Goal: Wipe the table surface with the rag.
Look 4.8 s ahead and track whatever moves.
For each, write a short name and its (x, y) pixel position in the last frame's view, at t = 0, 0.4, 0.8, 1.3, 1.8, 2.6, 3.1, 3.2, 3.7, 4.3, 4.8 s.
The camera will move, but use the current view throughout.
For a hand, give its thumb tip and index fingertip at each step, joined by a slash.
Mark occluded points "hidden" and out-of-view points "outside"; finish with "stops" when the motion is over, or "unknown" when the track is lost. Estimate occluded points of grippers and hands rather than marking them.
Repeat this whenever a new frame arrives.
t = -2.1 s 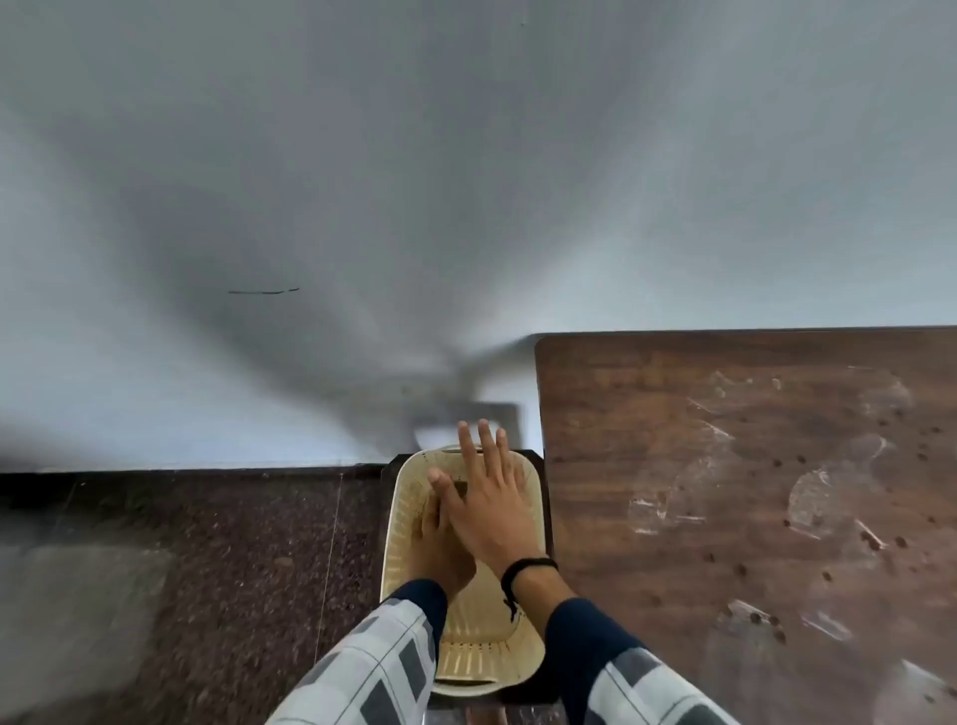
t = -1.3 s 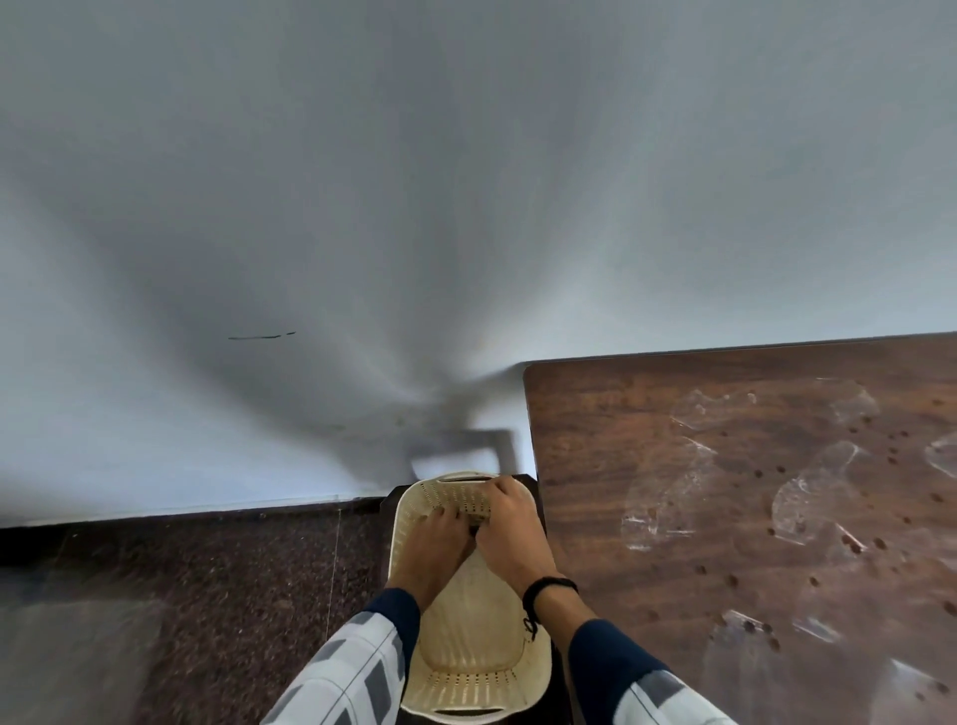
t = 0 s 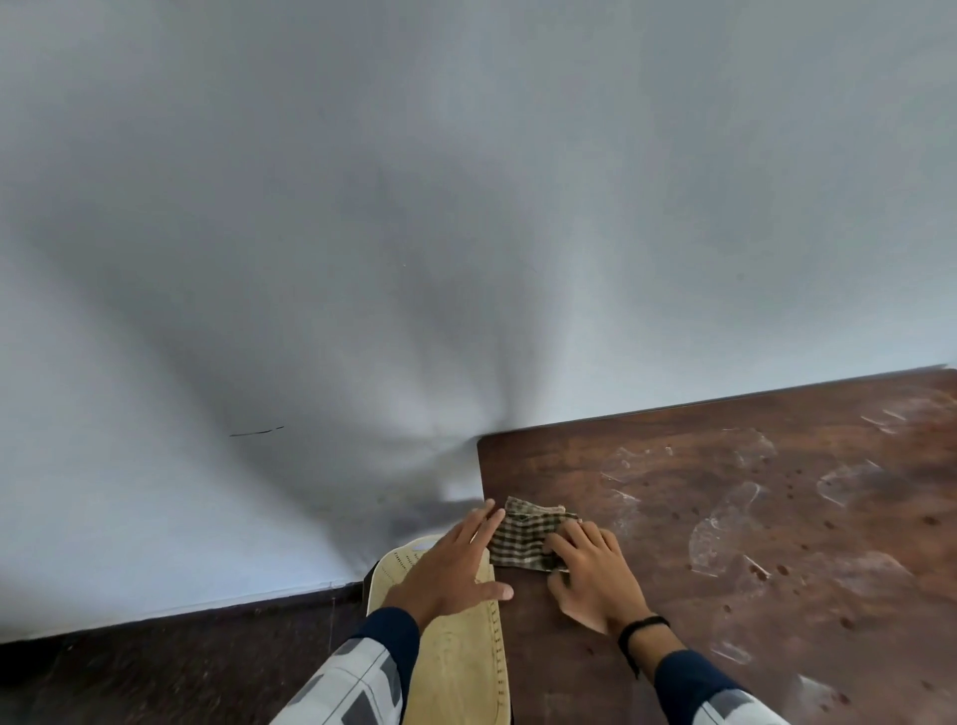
checkered cloth rag: (532, 535) (543, 521) (542, 526) (544, 490) (522, 465) (498, 452) (515, 478) (517, 476) (520, 461) (548, 477) (558, 487)
left hand: (513, 592)/(502, 508) (508, 597)/(493, 501) (506, 596)/(487, 495) stops
right hand: (555, 578)/(548, 558) (543, 551)/(542, 524) (528, 543)/(521, 508) (533, 489)/(534, 460) (510, 468)/(512, 450) (492, 461)/(488, 440) (508, 485)/(504, 459) (514, 479)/(510, 454) (514, 465)/(510, 441) (541, 480)/(538, 456) (549, 491)/(549, 465)

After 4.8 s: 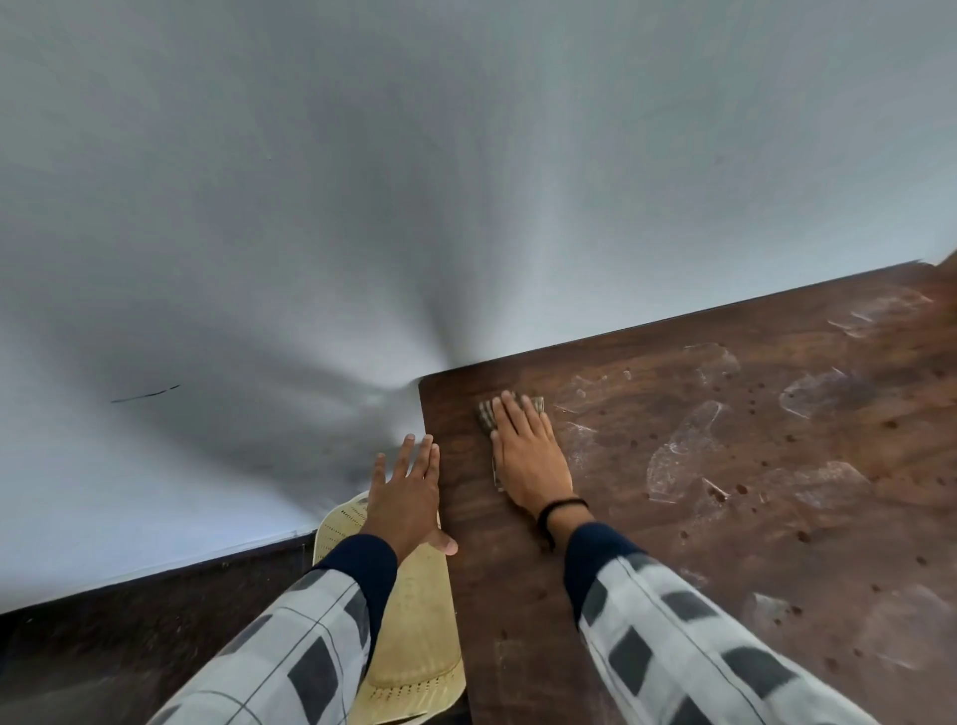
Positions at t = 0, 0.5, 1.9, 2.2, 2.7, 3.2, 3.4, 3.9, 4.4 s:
checkered cloth rag: (511, 425) (518, 468) (483, 471) (488, 465) (490, 485) (456, 484) (488, 470) (472, 500) (523, 508)
left hand: (455, 547)/(431, 441) (451, 430)/(467, 371) (441, 423)/(479, 387) (448, 428)/(485, 400) (453, 436)/(498, 412) stops
right hand: (500, 430)/(501, 401) (511, 480)/(510, 442) (468, 488)/(475, 449) (472, 476)/(486, 440) (469, 499)/(486, 461) (438, 502)/(452, 465) (468, 479)/(487, 448) (455, 517)/(471, 478) (507, 516)/(528, 483)

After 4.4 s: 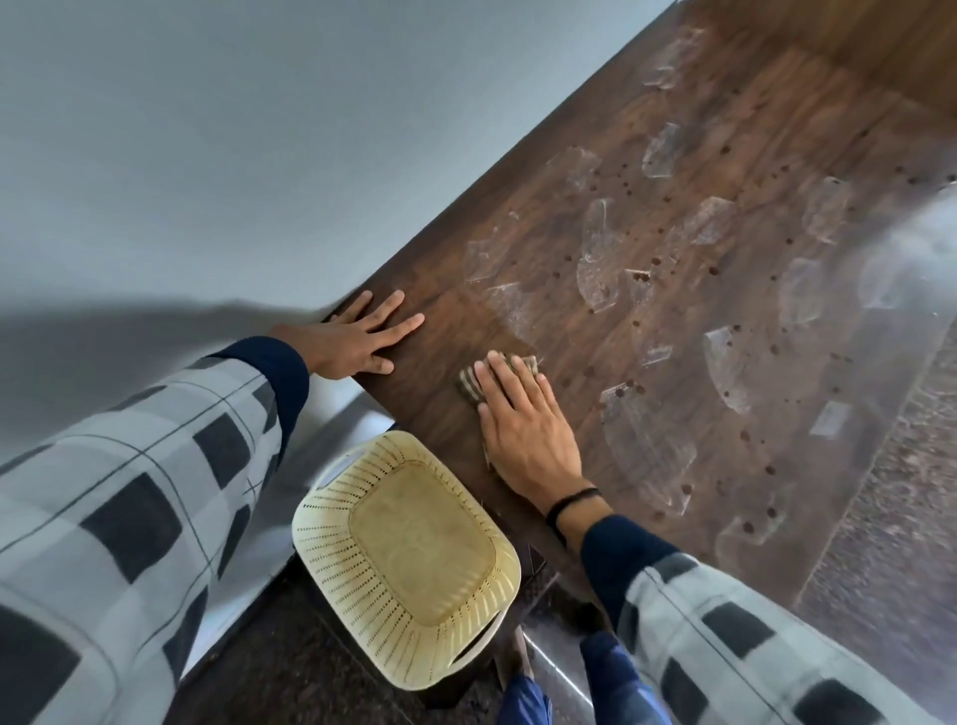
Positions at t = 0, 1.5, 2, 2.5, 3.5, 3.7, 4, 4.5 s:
checkered cloth rag: (498, 387) (511, 497) (549, 468) (563, 496) (610, 567) (621, 522) (635, 498) (625, 592)
left hand: (386, 369)/(416, 320) (385, 368)/(413, 319) (388, 368)/(414, 317) (386, 367)/(414, 318) (523, 497)/(496, 388) stops
right hand: (489, 404)/(488, 363) (520, 530)/(497, 484) (544, 494)/(536, 446) (569, 521)/(548, 474) (623, 604)/(587, 558) (613, 550)/(601, 497) (631, 519)/(615, 468) (640, 633)/(600, 590)

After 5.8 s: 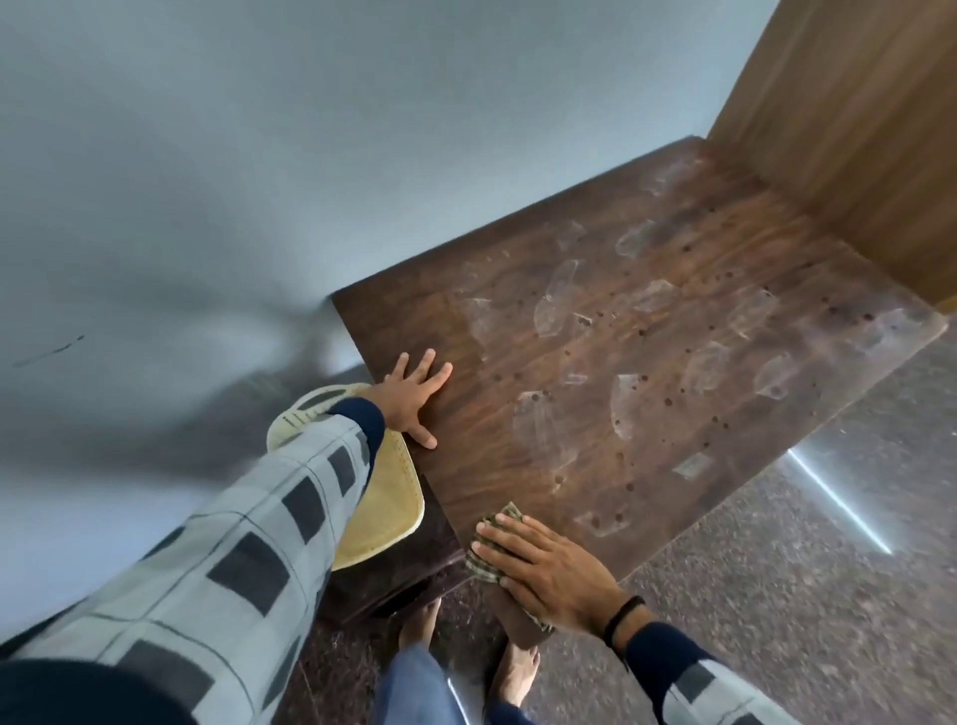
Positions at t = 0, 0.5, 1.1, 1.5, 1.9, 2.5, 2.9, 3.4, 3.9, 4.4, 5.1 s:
checkered cloth rag: (501, 549) (503, 526) (508, 536) (514, 552) (514, 538) (514, 544) (524, 529) (548, 529) (559, 498) (538, 457) (553, 494)
left hand: (432, 448)/(445, 365) (440, 447)/(450, 366) (451, 463)/(447, 368) (450, 461)/(448, 367) (450, 460)/(447, 367) (451, 460)/(448, 366) (466, 482)/(434, 392) (472, 500)/(429, 398) (471, 499)/(431, 397) (473, 498)/(430, 397) (482, 494)/(428, 398)
right hand: (505, 572)/(480, 538) (506, 558)/(487, 517) (509, 570)/(490, 526) (526, 584)/(495, 547) (525, 571)/(497, 531) (518, 577)/(495, 535) (528, 552)/(504, 515) (567, 555)/(527, 538) (579, 515)/(540, 500) (549, 473)/(517, 448) (571, 511)/(533, 495)

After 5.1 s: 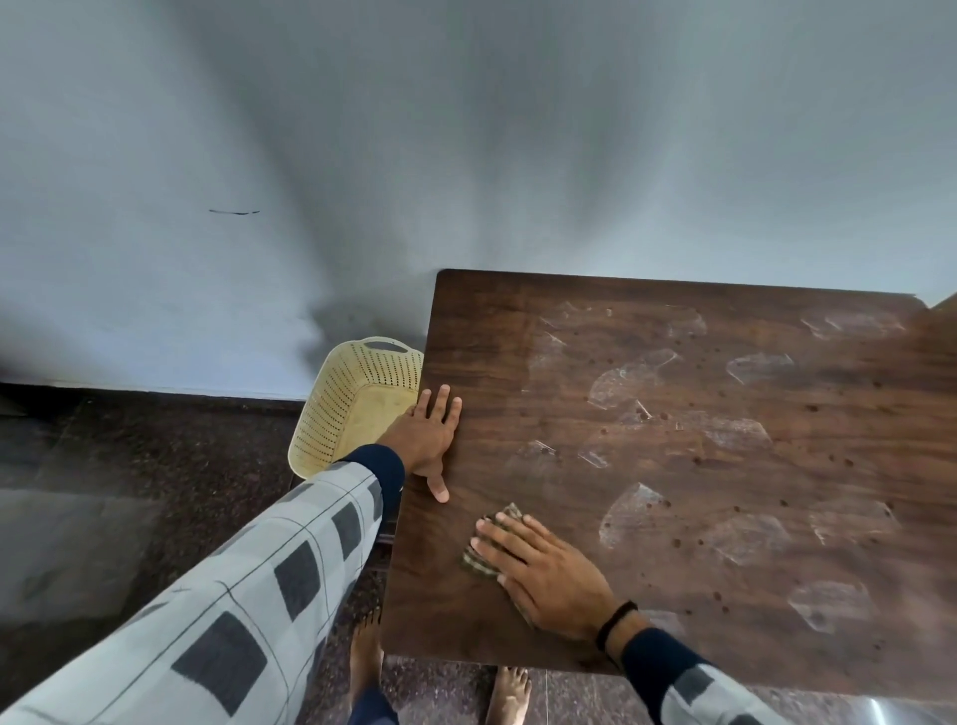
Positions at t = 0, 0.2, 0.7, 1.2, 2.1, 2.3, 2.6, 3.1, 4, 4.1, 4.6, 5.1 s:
checkered cloth rag: (498, 546) (517, 476) (513, 468) (515, 437) (527, 417) (511, 491) (519, 512) (517, 587) (533, 563) (540, 557) (510, 592) (515, 588)
right hand: (503, 572)/(480, 533) (509, 493)/(500, 455) (509, 488)/(497, 451) (507, 452)/(500, 417) (520, 427)/(515, 393) (511, 511)/(501, 472) (506, 535)/(505, 490) (517, 625)/(499, 574) (529, 592)/(517, 546) (532, 584)/(528, 538) (509, 629)/(493, 578) (522, 622)/(500, 574)

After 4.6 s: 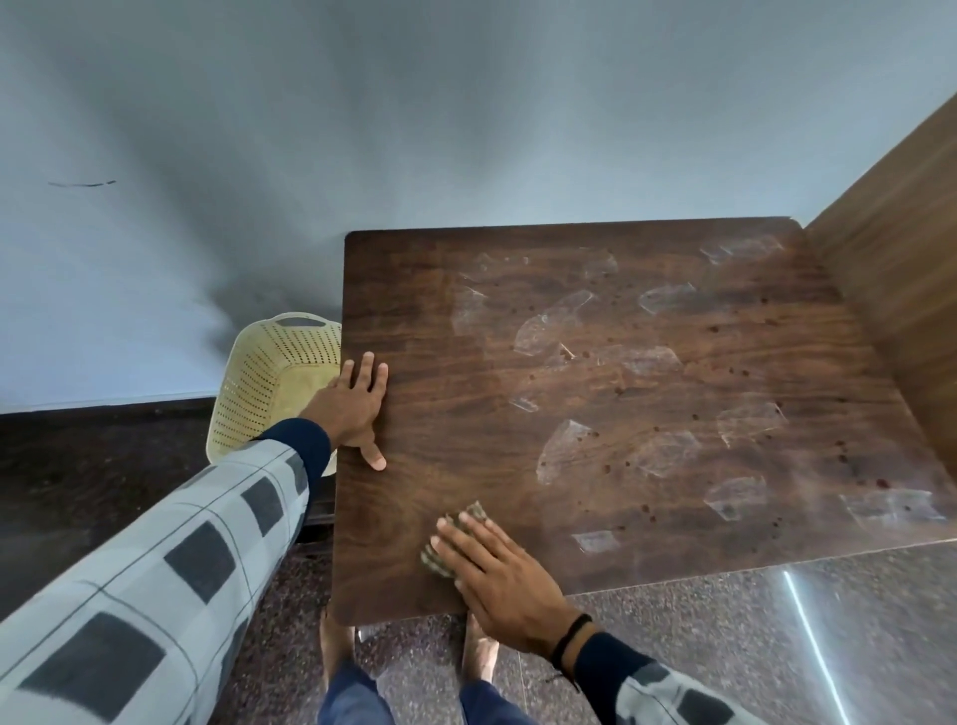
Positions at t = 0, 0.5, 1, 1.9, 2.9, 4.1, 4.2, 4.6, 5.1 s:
checkered cloth rag: (458, 543) (462, 538) (476, 504) (469, 514) (486, 436) (471, 323) (458, 339) (468, 294) (454, 328)
left hand: (382, 470)/(380, 362) (383, 471)/(381, 362) (383, 470)/(381, 362) (382, 472)/(380, 362) (382, 470)/(380, 362) (383, 469)/(377, 359) (382, 469)/(377, 359) (386, 468)/(375, 356) (415, 352)/(385, 263)
right hand: (461, 577)/(439, 533) (473, 568)/(446, 529) (475, 532)/(463, 488) (472, 545)/(449, 505) (485, 457)/(472, 420) (461, 332)/(460, 302) (449, 353)/(444, 323) (459, 304)/(454, 277) (450, 339)/(440, 311)

